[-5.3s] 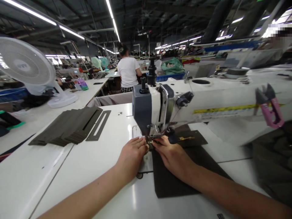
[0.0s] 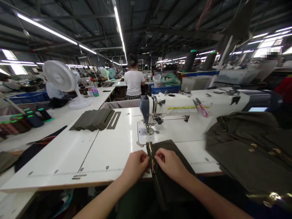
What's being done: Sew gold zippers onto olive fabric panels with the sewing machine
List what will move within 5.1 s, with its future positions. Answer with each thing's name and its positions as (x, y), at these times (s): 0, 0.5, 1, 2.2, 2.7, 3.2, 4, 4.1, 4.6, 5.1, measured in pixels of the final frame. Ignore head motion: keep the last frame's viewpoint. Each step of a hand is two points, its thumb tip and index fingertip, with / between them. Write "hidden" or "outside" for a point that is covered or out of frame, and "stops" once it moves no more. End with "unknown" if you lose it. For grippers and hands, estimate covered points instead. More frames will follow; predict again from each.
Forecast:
olive fabric panel with gold zipper: (170, 175) (171, 168) (182, 162) (178, 152) (170, 157) (169, 154) (165, 152) (167, 155) (166, 156) (167, 159)
slotted olive fabric strip: (114, 120) (114, 120) (114, 120) (114, 120) (114, 120) (114, 120) (125, 133) (129, 144) (132, 163) (135, 157)
left hand: (149, 158)/(149, 163) (155, 160)/(158, 162) (165, 158)/(169, 162) (159, 140)/(159, 139) (158, 177)/(152, 142) (157, 167)/(150, 137) (134, 148)/(130, 137) (143, 167)/(139, 151) (126, 178)/(134, 153) (129, 149)/(136, 138)
right hand: (157, 157)/(157, 159) (178, 167)/(182, 175) (199, 178)/(197, 163) (196, 146)/(197, 153) (172, 139)/(174, 144) (171, 131)/(170, 131) (156, 154)/(151, 142) (156, 154)/(150, 143) (156, 147)/(150, 141) (156, 154)/(151, 143)

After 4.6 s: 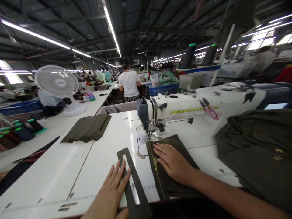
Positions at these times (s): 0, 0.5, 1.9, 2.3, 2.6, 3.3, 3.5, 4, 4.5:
olive fabric panel with gold zipper: (172, 170) (175, 175) (180, 162) (183, 164) (179, 167) (173, 151) (173, 148) stops
slotted olive fabric strip: (132, 184) (136, 176) (157, 162) (159, 163) (159, 165) (155, 151) (155, 148) (155, 147) (156, 150)
left hand: (126, 204)/(134, 170) (128, 165)/(136, 152) (148, 161)/(152, 157) (147, 158)/(152, 155) (145, 162)/(155, 153) (149, 147)/(153, 141) stops
right hand: (160, 159)/(152, 151) (161, 168)/(153, 154) (155, 165)/(152, 147) (159, 161)/(155, 146) (164, 164)/(153, 150) (160, 149)/(151, 140) stops

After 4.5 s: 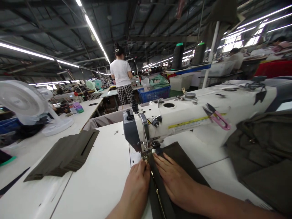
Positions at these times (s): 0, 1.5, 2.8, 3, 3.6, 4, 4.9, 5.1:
olive fabric panel with gold zipper: (177, 176) (173, 168) (169, 161) (168, 161) (166, 163) (169, 161) stops
slotted olive fabric strip: (156, 186) (153, 170) (151, 166) (152, 166) (151, 167) (153, 165) stops
left hand: (148, 173)/(153, 167) (147, 175)/(152, 169) (145, 172)/(150, 170) (143, 179)/(150, 171) (143, 177)/(150, 169) (147, 172)/(152, 170) (145, 179)/(154, 173) (144, 178)/(154, 173)
right hand: (162, 179)/(147, 162) (161, 196)/(155, 200) (160, 167)/(152, 166) (151, 159)/(149, 159) (153, 158)/(151, 161) (154, 153)/(154, 156) (153, 153)/(155, 157) (153, 150)/(156, 155)

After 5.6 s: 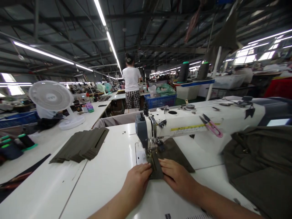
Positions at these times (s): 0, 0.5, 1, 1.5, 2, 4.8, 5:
olive fabric panel with gold zipper: (170, 156) (171, 154) (169, 147) (169, 147) (169, 146) (179, 175) (178, 174)
slotted olive fabric strip: (154, 162) (155, 159) (154, 154) (153, 154) (153, 155) (168, 156) (171, 156)
left hand: (147, 174)/(154, 169) (152, 168)/(155, 168) (150, 159)/(152, 159) (150, 158)/(151, 160) (147, 158)/(151, 160) (150, 165)/(153, 163) (148, 161)/(151, 160)
right hand: (163, 172)/(155, 169) (163, 168)/(154, 169) (160, 157)/(156, 163) (159, 154)/(158, 159) (159, 155)/(157, 159) unknown

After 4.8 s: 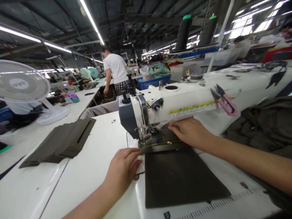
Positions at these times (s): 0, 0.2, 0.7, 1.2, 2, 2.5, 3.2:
olive fabric panel with gold zipper: (178, 167) (176, 165) (175, 164) (177, 163) (174, 163) (171, 162) (152, 197)
slotted olive fabric strip: (164, 145) (168, 145) (169, 142) (171, 140) (169, 137) (169, 136) (162, 187)
left hand: (142, 159)/(146, 156) (140, 154)/(143, 152) (142, 154)/(145, 152) (144, 154)/(146, 151) (143, 149)/(143, 152) (142, 148)/(143, 151) (146, 177)/(153, 176)

